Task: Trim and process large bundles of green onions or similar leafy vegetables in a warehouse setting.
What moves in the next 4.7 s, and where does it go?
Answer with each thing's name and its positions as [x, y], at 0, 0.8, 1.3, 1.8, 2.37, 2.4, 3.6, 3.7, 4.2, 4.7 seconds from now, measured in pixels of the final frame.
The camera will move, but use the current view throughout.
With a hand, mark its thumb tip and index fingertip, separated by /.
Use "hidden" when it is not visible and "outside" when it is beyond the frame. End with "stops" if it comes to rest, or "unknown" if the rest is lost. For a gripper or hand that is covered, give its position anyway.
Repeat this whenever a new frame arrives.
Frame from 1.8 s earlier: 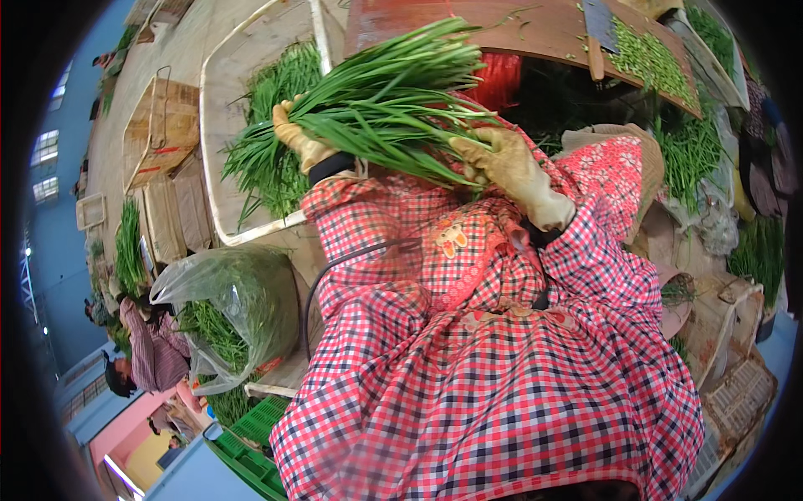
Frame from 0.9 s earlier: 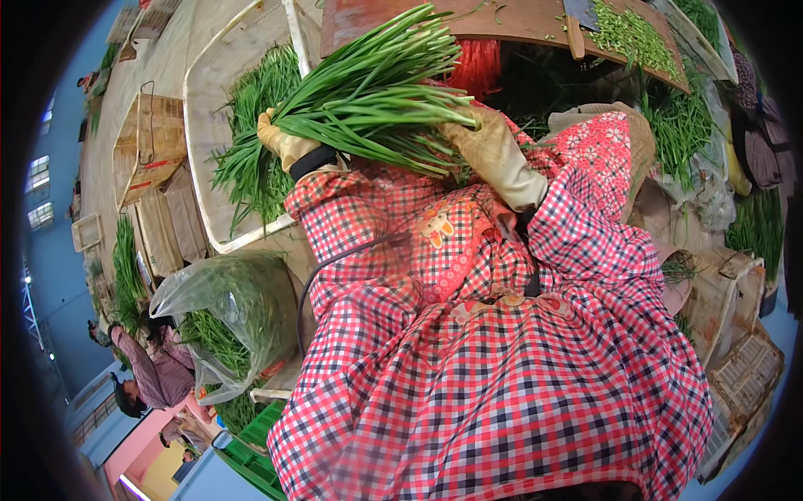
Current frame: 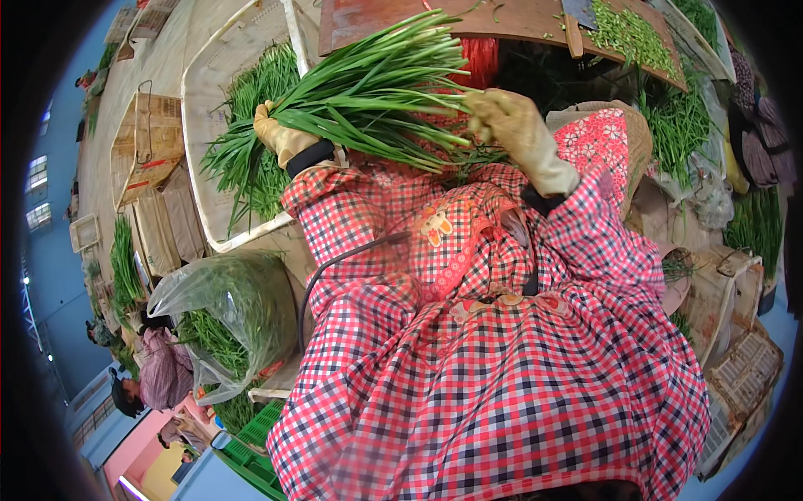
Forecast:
bunch of green chives: [351, 100] [352, 110] [339, 114] [359, 118] [356, 123] stops
left hand: [259, 104]/[268, 105] [248, 98]/[260, 97] [248, 93]/[258, 94] [252, 109]/[266, 104] [242, 115]/[255, 109] [242, 116]/[254, 110] [242, 121]/[252, 128] [240, 122]/[250, 128] [244, 122]/[251, 117] [249, 126]/[257, 114]
right hand: [470, 91]/[466, 106] [512, 115]/[516, 112] [406, 145]/[412, 103] [489, 115]/[493, 106] [526, 128]/[527, 118] [517, 124]/[519, 109] [429, 136]/[429, 89] [429, 131]/[421, 91] [520, 93]/[517, 78] [424, 155]/[420, 148]

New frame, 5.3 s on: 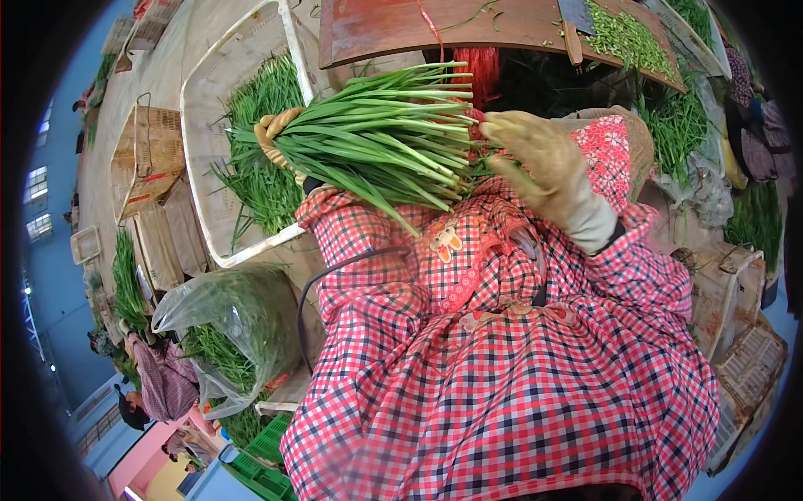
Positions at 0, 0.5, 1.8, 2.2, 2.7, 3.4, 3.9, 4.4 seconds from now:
left hand: [259, 128]/[273, 116] [260, 109]/[269, 110] [277, 96]/[283, 102] [278, 93]/[284, 98] [267, 101]/[276, 100] [269, 103]/[280, 102] [271, 100]/[281, 100] [266, 106]/[277, 107]
right hand: [493, 164]/[493, 129] [475, 145]/[495, 148] [429, 152]/[416, 122] [409, 140]/[408, 123] [427, 112]/[433, 118] [419, 146]/[402, 122] [405, 129]/[396, 118] [606, 123]/[581, 129]

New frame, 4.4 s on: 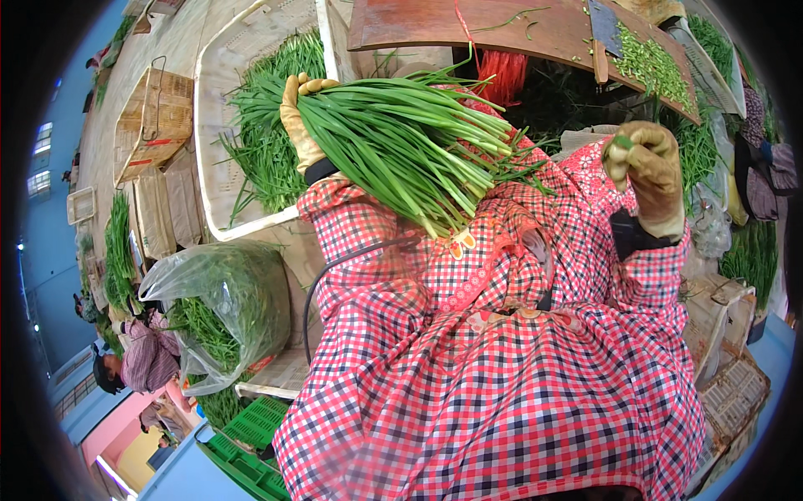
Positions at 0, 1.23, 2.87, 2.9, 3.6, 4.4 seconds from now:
bunch of green chives: [383, 135] [381, 137] [386, 111] [384, 109] [385, 97] [425, 72]
left hand: [289, 80]/[300, 82] [288, 81]/[297, 82] [297, 68]/[304, 72] [296, 68]/[303, 72] [296, 54]/[305, 56] [271, 27]/[281, 32]
right hand: [635, 143]/[610, 145] [493, 198]/[503, 169] [444, 113]/[461, 83] [442, 111]/[461, 82] [493, 51]/[482, 58] [509, 128]/[500, 95]

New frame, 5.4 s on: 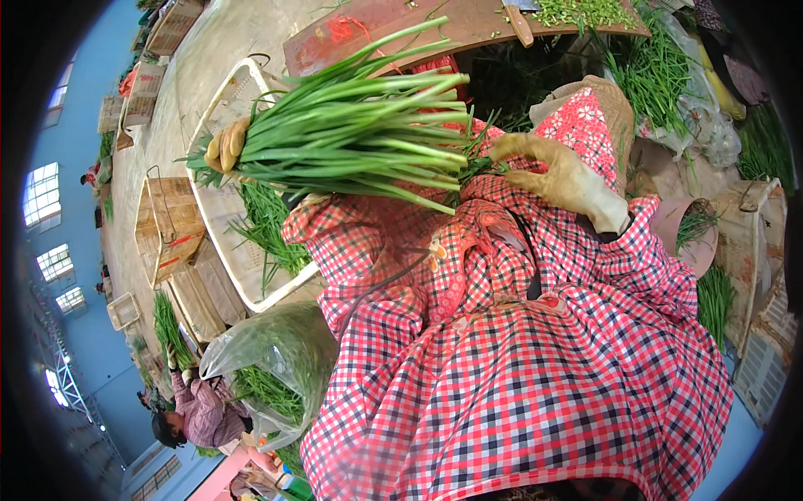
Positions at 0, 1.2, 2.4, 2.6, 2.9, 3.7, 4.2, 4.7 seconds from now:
bunch of green chives: [339, 135] [336, 267] [345, 285] [350, 291] [340, 299] [335, 293] [317, 234] [324, 187]
left hand: [221, 166]/[228, 167] [176, 345]/[204, 368] [212, 381]/[234, 396] [219, 392]/[241, 407] [210, 404]/[232, 418] [192, 334]/[215, 358] [206, 240]/[218, 230] [221, 162]/[230, 154]
right hand: [502, 177]/[491, 154] [463, 136]/[390, 89] [552, 109]/[534, 104] [483, 137]/[437, 112] [465, 141]/[449, 143] [414, 221]/[379, 194] [422, 292]/[389, 208] [398, 251]/[387, 203]

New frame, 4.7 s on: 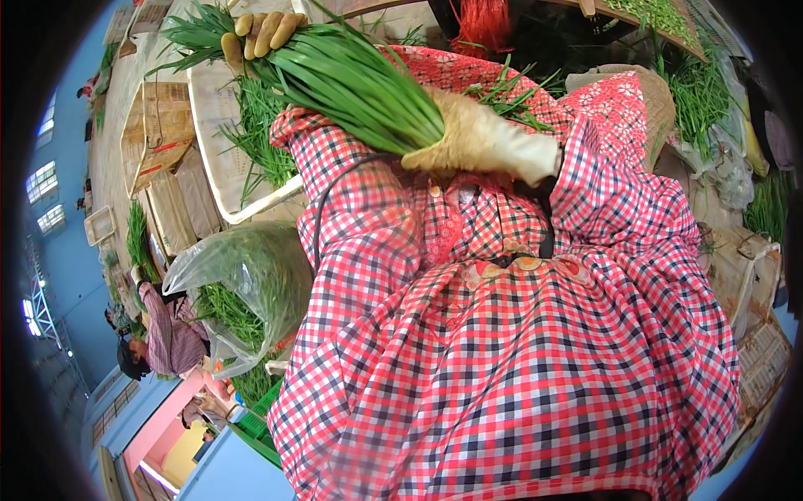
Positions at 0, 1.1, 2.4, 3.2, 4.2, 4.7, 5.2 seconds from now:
bunch of green chives: [333, 81] [372, 6] outside [745, 198] hidden hidden hidden
left hand: [218, 45]/[232, 32] outside outside outside outside outside outside
right hand: [403, 169]/[400, 116] [441, 97]/[435, 73] [605, 6]/[604, 2] [735, 318]/[751, 296] unknown

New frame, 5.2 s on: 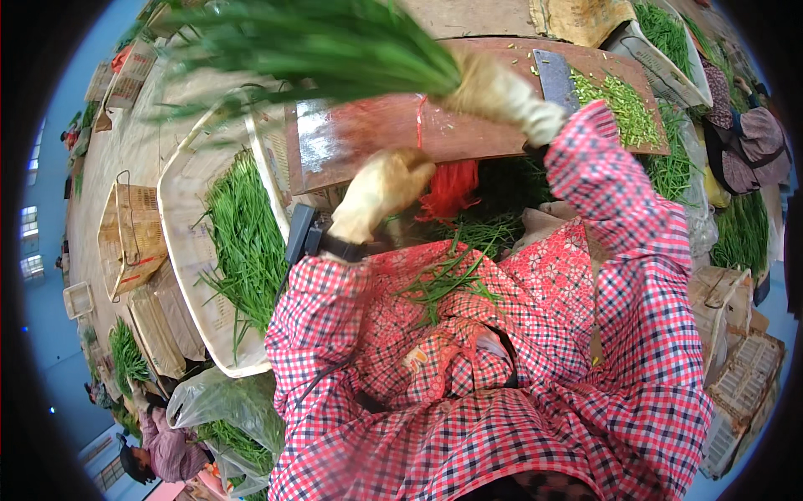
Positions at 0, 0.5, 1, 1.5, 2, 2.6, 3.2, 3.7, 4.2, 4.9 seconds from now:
bunch of green chives: [333, 50] [358, 120] [367, 112] [387, 121] [380, 121] [386, 119] [389, 114] [390, 114] [384, 113] [383, 114]
left hand: [429, 167]/[424, 158] [418, 155]/[422, 101] [418, 135]/[428, 88] [429, 139]/[433, 85] [428, 144]/[430, 87] [425, 138]/[428, 88] [424, 131]/[438, 73] [423, 137]/[439, 84] [421, 137]/[432, 80] [421, 128]/[426, 98]
right hand: [430, 95]/[426, 68] [457, 115]/[444, 92] [464, 109]/[450, 85] [538, 113]/[535, 90] [442, 87]/[444, 78] [560, 109]/[561, 99] [491, 84]/[491, 80] [563, 90]/[559, 85] [520, 77]/[511, 57] [464, 111]/[472, 60]

